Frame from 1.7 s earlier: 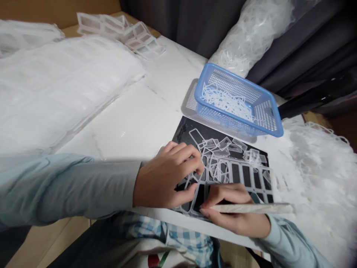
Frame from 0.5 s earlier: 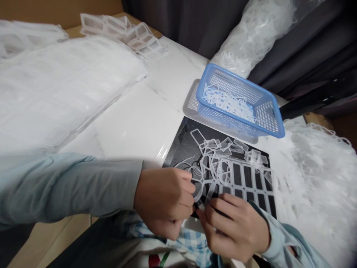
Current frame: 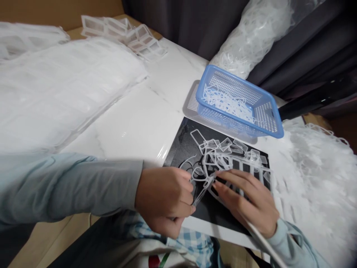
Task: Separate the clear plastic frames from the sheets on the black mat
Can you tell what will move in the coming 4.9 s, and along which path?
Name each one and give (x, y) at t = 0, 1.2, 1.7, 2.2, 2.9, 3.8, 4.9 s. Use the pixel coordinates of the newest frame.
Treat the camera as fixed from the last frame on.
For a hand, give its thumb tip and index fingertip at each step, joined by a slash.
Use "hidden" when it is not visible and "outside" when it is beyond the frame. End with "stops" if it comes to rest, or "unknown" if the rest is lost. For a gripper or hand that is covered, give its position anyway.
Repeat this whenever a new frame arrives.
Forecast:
long metal tweezers: (258, 234) (244, 219) (301, 187) (284, 202) (247, 238) (242, 265) (285, 195)
clear plastic sheet of frames: (229, 170) (230, 177) (227, 184) (227, 184) (229, 183) (230, 184) (228, 180)
left hand: (180, 211)/(176, 213) (193, 199)/(187, 199) (191, 200)/(173, 201) (192, 215)/(173, 211) (193, 211)/(182, 209) (190, 208)/(174, 207) (190, 206)/(173, 208)
right hand: (220, 188)/(215, 190) (207, 201)/(218, 212) (256, 155)/(279, 176) (267, 174)/(236, 170) (209, 212)/(204, 217) (204, 216)/(210, 232) (253, 160)/(259, 158)

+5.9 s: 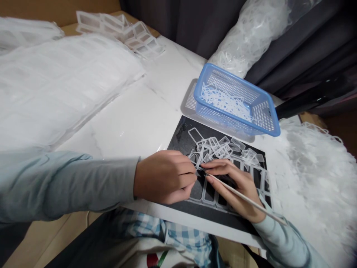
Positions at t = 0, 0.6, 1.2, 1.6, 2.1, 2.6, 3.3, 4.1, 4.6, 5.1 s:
long metal tweezers: (243, 197) (234, 200) (237, 194) (235, 198) (236, 201) (233, 205) (240, 205) (230, 211) (242, 202) (248, 195)
left hand: (192, 180)/(193, 183) (196, 167)/(193, 161) (192, 162)/(193, 164) (193, 165)/(192, 167) (193, 164)/(192, 165) (192, 164)/(186, 166) (193, 165)/(185, 167) (194, 161)/(186, 159) (193, 165)/(184, 162) (191, 163)/(188, 162)
right hand: (209, 179)/(207, 177) (204, 179)/(204, 179) (204, 175)/(203, 173) (202, 177)/(201, 173) (203, 178)/(202, 178) (201, 181)/(200, 178) (207, 176)/(207, 176) (201, 179)/(202, 178) (211, 172)/(210, 170) (211, 171)/(212, 171)

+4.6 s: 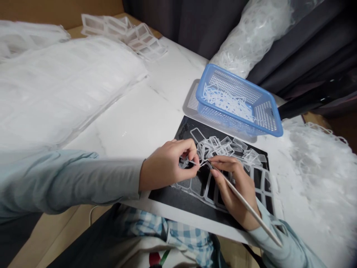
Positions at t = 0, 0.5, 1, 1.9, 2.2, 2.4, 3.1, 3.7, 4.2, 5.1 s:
long metal tweezers: (244, 202) (250, 195) (240, 191) (241, 189) (244, 189) (240, 197) (242, 194) (245, 187) (245, 186) (319, 186)
left hand: (195, 164)/(186, 162) (192, 162)/(190, 161) (192, 165)/(194, 168) (190, 165)/(185, 170) (190, 164)/(184, 169) (191, 167)/(189, 171) (192, 167)/(192, 170) (193, 168)/(190, 169) (194, 169)/(192, 170) (192, 170)/(185, 174)
right hand: (212, 171)/(212, 170) (213, 171)/(214, 170) (206, 178)/(207, 177) (208, 175)/(206, 176) (211, 176)/(211, 179) (207, 179)/(206, 179) (208, 178)/(205, 177) (209, 175)/(209, 175) (209, 174)/(209, 174) (298, 145)/(294, 149)

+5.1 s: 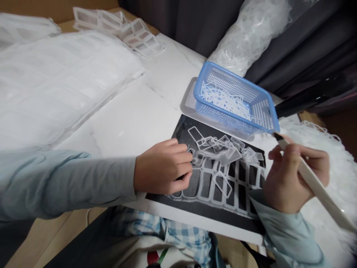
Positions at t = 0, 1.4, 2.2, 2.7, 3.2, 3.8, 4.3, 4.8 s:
long metal tweezers: (315, 184) (243, 206) (288, 192) (315, 200) (304, 199) (249, 218) (241, 239) (291, 202)
clear plastic sheet of frames: (220, 178) (221, 179) (222, 176) (222, 176) (222, 177) (221, 175) (221, 176) (225, 172)
left hand: (190, 169)/(183, 174) (191, 187)/(204, 182) (190, 185)/(203, 184) (190, 185)/(202, 181) (190, 191)/(199, 190) (181, 207)/(183, 201) (182, 204)/(186, 204) (181, 203)/(192, 203)
right hand: (295, 143)/(291, 147) (212, 180)/(207, 181) (261, 154)/(269, 152) (295, 152)/(310, 149) (259, 161)/(265, 158) (209, 206)/(209, 208) (204, 206)/(200, 208) (263, 158)/(268, 157)

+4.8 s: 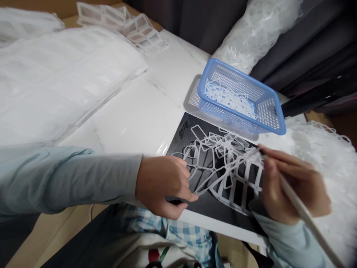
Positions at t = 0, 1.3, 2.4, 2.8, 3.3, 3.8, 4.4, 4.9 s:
long metal tweezers: (298, 205) (253, 209) (265, 194) (255, 204) (258, 208) (252, 211) (248, 218) (264, 202)
clear plastic sheet of frames: (229, 171) (223, 177) stops
left hand: (183, 202)/(194, 202) (192, 200)/(214, 179) (196, 174)/(209, 172) (197, 185)/(209, 178) (195, 186)/(206, 179) (193, 186)/(202, 184) (191, 188)/(199, 185) (190, 188)/(199, 185)
right hand: (269, 159)/(274, 157) (221, 177)/(215, 175) (221, 177)/(220, 176) (218, 179)/(215, 179) (219, 180)/(218, 181) (217, 179)/(214, 180) (217, 177)/(212, 179) (222, 173)/(224, 177)

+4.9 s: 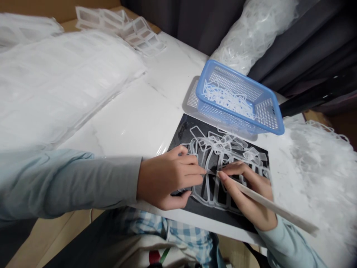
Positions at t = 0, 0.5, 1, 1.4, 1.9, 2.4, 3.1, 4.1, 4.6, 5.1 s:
long metal tweezers: (263, 202) (257, 202) (259, 208) (251, 214) (306, 202) (319, 188) (246, 237) (220, 234) (244, 228) hidden
left hand: (190, 189)/(198, 186) (191, 189)/(197, 186) (191, 188)/(196, 184) (189, 189)/(196, 185) (189, 188)/(195, 186) (189, 189)/(195, 185) (186, 203)/(180, 201) (188, 198)/(181, 202) (187, 197)/(180, 201) (184, 199)/(174, 203)
right hand: (222, 174)/(224, 178) (218, 176)/(221, 180) (220, 180)/(218, 183) (217, 180)/(212, 179) (265, 156)/(268, 152) (278, 163)/(280, 150) (215, 211)/(213, 213) (208, 208)/(200, 201) (228, 197)/(226, 193) unknown

